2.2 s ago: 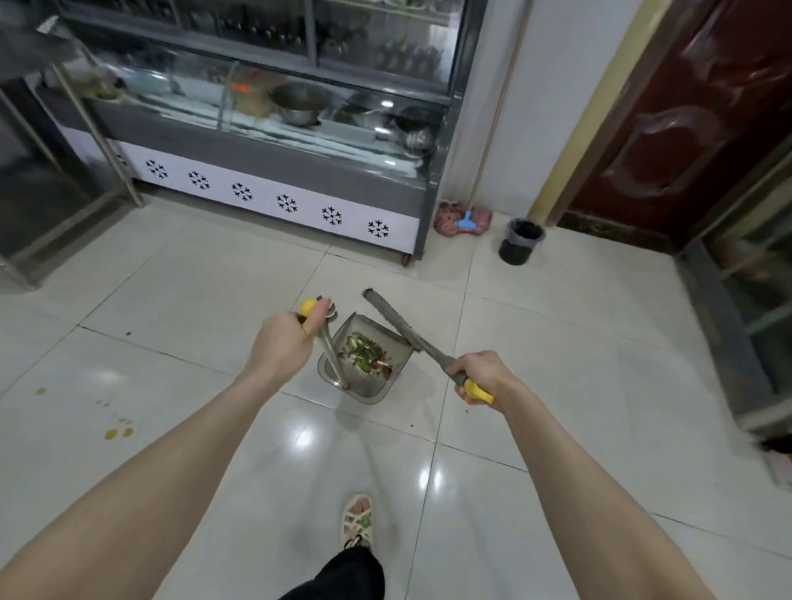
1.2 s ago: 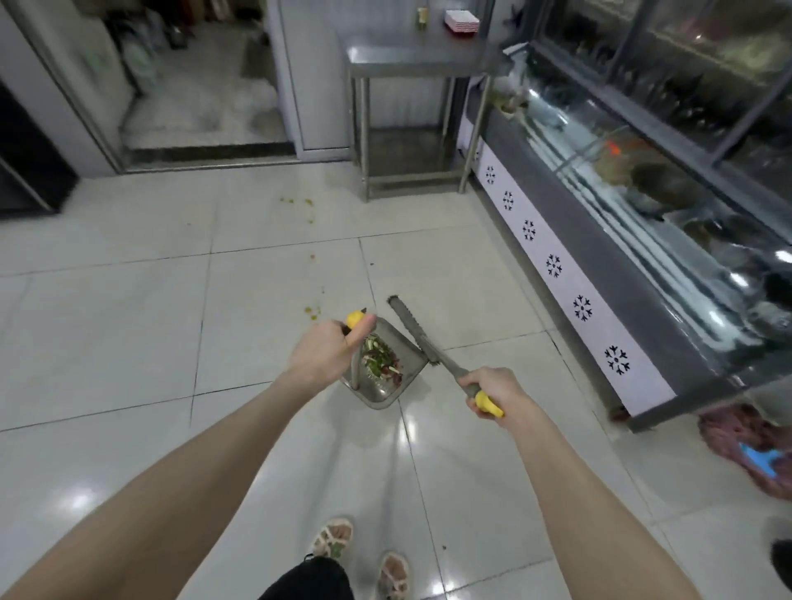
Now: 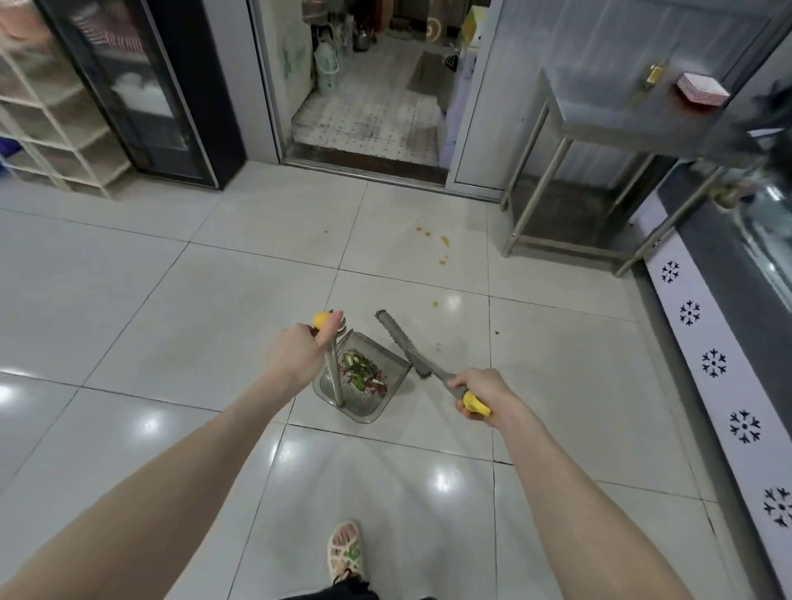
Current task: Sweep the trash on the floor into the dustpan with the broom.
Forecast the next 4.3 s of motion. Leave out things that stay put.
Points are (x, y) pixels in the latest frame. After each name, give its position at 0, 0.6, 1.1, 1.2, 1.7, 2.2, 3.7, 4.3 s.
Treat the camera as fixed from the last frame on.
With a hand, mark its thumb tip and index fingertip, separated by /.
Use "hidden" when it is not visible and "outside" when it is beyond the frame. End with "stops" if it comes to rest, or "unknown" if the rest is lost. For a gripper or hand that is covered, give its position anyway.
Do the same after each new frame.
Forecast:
gray long-handled dustpan: (361, 376) (285, 216) (256, 162) (252, 157) (235, 145) (231, 148) (276, 187) (410, 332)
gray broom with yellow tip: (429, 365) (348, 227) (318, 181) (313, 178) (301, 178) (269, 177) (313, 233) (429, 408)
left hand: (337, 310)/(314, 355) (268, 177)/(249, 203) (246, 135)/(229, 154) (244, 132)/(225, 148) (237, 124)/(217, 141) (230, 128)/(209, 142) (299, 159)/(272, 174) (451, 297)/(415, 304)
right hand: (451, 388)/(453, 388) (359, 237)/(360, 233) (327, 190)/(326, 186) (322, 187)/(320, 182) (300, 189)/(302, 189) (276, 187)/(276, 185) (305, 255)/(307, 254) (409, 445)/(406, 448)

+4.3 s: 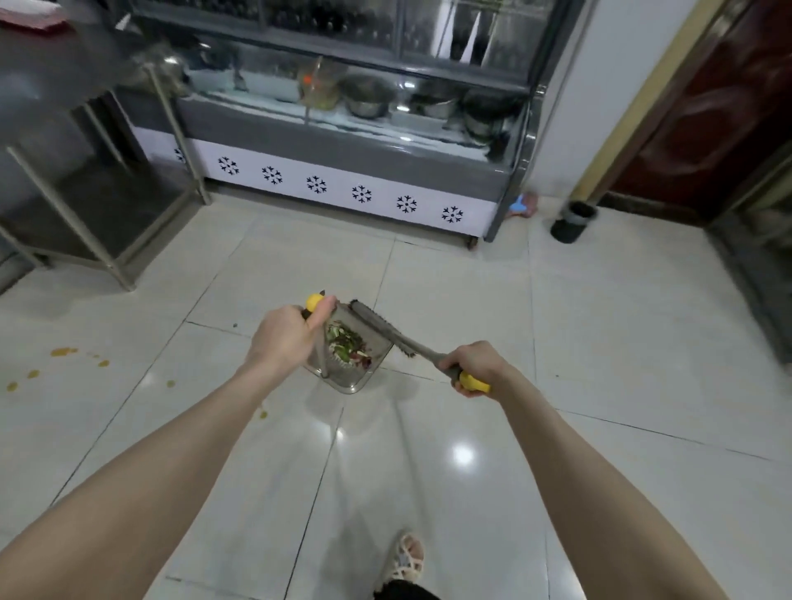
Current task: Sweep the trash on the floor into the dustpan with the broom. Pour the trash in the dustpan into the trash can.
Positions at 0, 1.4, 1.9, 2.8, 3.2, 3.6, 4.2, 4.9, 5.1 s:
gray long-handled dustpan: (346, 348) (690, 155) (723, 119) (752, 85) (770, 93) (772, 87) (784, 90) stops
gray broom with yellow tip: (416, 348) (710, 175) (741, 137) (753, 107) (766, 114) (770, 114) (776, 120) stops
left hand: (331, 294)/(309, 339) (692, 131)/(672, 144) (724, 94)/(702, 105) (781, 68)/(733, 84) (786, 86)/(765, 93) outside/(769, 97) outside/(781, 97) stops
right hand: (444, 370)/(449, 372) (724, 194)/(732, 189) (757, 153)/(760, 151) (765, 118)/(769, 117) (776, 124)/(779, 122) (780, 125)/(784, 124) (784, 130)/(787, 130) stops

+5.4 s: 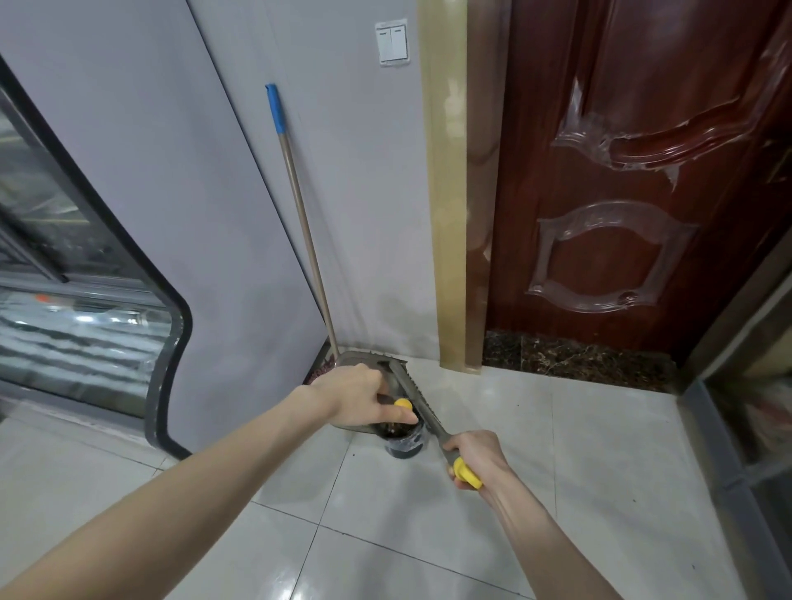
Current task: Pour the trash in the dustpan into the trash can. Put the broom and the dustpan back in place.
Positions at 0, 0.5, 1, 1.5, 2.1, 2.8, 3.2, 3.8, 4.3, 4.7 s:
gray long-handled dustpan: (366, 391) (367, 390) (368, 388) (352, 406) (284, 452) (238, 459) (196, 408) (189, 380) (190, 375) (188, 387)
gray broom with yellow tip: (429, 418) (430, 417) (432, 414) (417, 410) (373, 399) (280, 405) (243, 380) (216, 362) (209, 359) (205, 368)
left hand: (418, 414)/(366, 405) (415, 407)/(363, 398) (415, 403)/(367, 396) (373, 356)/(323, 371) (242, 321)/(218, 376) (171, 376)/(173, 426) (165, 353)/(171, 401) (163, 352)/(169, 387) (165, 358)/(169, 386) (162, 363)/(164, 387)
right hand: (447, 450)/(446, 451) (446, 445)/(447, 447) (446, 443)/(447, 444) (442, 437)/(443, 440) (402, 417)/(405, 419) (293, 398)/(297, 394) (247, 367)/(251, 364) (214, 344)/(219, 348) (211, 344)/(210, 338) (201, 349)/(205, 349)

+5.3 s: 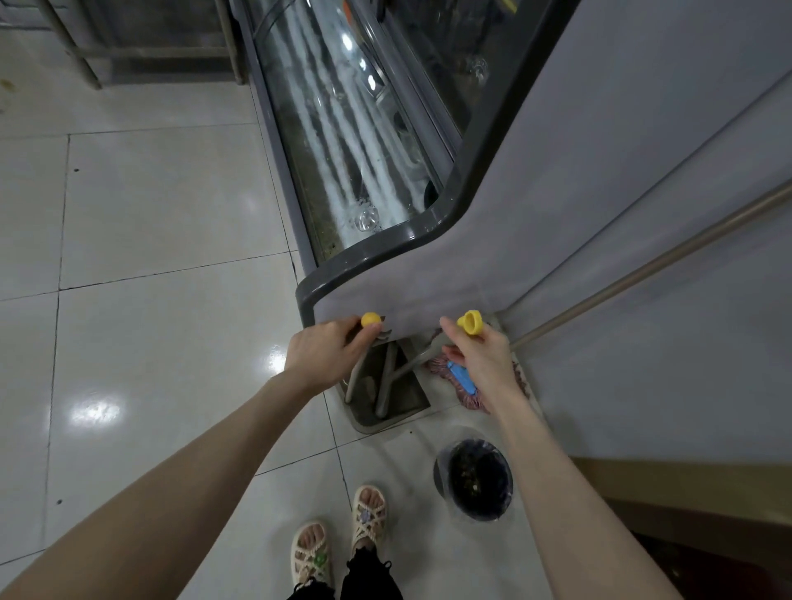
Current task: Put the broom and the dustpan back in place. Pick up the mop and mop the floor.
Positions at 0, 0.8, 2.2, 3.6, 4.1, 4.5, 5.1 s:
gray long-handled dustpan: (372, 384) (400, 381) (402, 378) (398, 384) (412, 406) (383, 390) (383, 390)
gray broom with yellow tip: (421, 358) (439, 330) (413, 337) (404, 345) (404, 353) stops
left hand: (377, 317)/(360, 340) (419, 309)/(405, 327) (407, 305)/(399, 332) (408, 307)/(391, 333) (419, 323)/(411, 333) (577, 326)/(555, 332) (687, 270)/(662, 278)
right hand: (442, 320)/(453, 340) (474, 250)/(476, 294) (430, 303)/(420, 320) (423, 309)/(412, 321) (485, 310)/(476, 315) (643, 320)/(636, 336) (773, 286)/(767, 297)

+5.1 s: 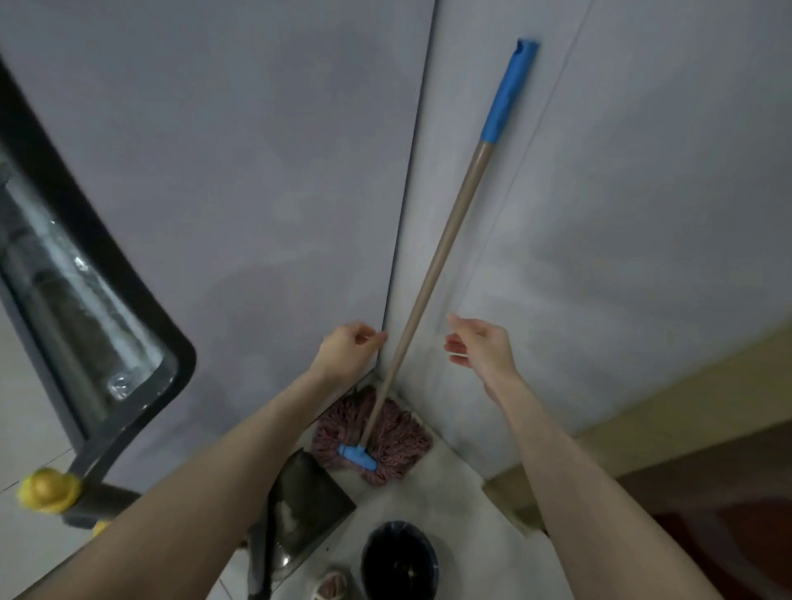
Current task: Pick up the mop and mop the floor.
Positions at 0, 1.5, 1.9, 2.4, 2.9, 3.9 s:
red string mop with blue grip: (436, 266) (470, 205) (539, 113) outside hidden hidden
left hand: (383, 331)/(377, 342) (442, 253)/(443, 258) (497, 194)/(496, 203) (729, 234)/(674, 281) unknown
right hand: (448, 318)/(448, 328) (456, 201)/(449, 219) (538, 84)/(524, 128) unknown

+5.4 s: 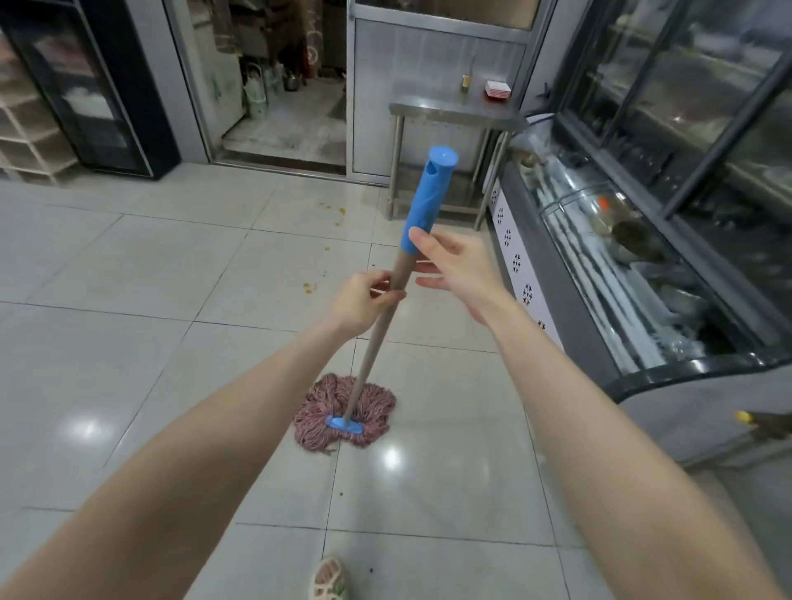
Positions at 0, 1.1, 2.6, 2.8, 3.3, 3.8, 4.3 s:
red string mop with blue grip: (387, 309) outside (237, 350) (241, 314) (256, 254) (276, 222) (261, 211)
left hand: (401, 290)/(403, 284) (414, 562)/(410, 589) (270, 351)/(281, 355) (278, 323)/(284, 322) (279, 271)/(285, 282) (300, 248)/(299, 249) (282, 237)/(280, 237)
right hand: (410, 232)/(405, 238) outside (216, 347)/(215, 351) (233, 305)/(230, 306) (236, 256)/(235, 247) (267, 218)/(270, 223) (250, 217)/(252, 215)

